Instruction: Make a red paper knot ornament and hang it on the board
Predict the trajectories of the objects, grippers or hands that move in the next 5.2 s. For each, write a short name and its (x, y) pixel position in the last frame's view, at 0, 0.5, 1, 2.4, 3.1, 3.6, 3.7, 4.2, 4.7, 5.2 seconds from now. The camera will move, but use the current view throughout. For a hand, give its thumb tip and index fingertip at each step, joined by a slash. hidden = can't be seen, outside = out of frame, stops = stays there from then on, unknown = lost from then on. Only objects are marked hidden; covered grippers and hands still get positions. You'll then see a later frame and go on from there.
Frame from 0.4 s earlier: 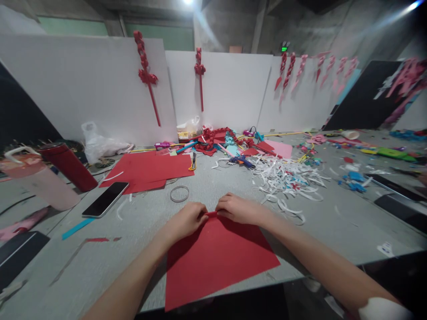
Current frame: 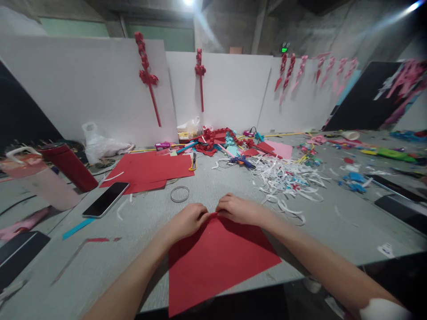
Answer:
red paper sheet with a rolled edge: (218, 253) (217, 253) (214, 251) (212, 202) stops
left hand: (211, 214)/(208, 222) (212, 213)/(208, 222) (207, 213)/(205, 218) (181, 232)/(202, 221) (206, 230)/(207, 234) (205, 228)/(206, 235) (203, 229)/(206, 235) (199, 233)/(205, 234) (200, 232)/(204, 233) (198, 232)/(203, 230)
right hand: (219, 215)/(218, 216) (219, 215)/(218, 216) (218, 215)/(218, 214) (231, 222)/(226, 221) (225, 224)/(226, 227) (224, 223)/(224, 226) (224, 223)/(224, 226) (229, 225)/(225, 225) (226, 224)/(223, 226) (227, 223)/(222, 223)

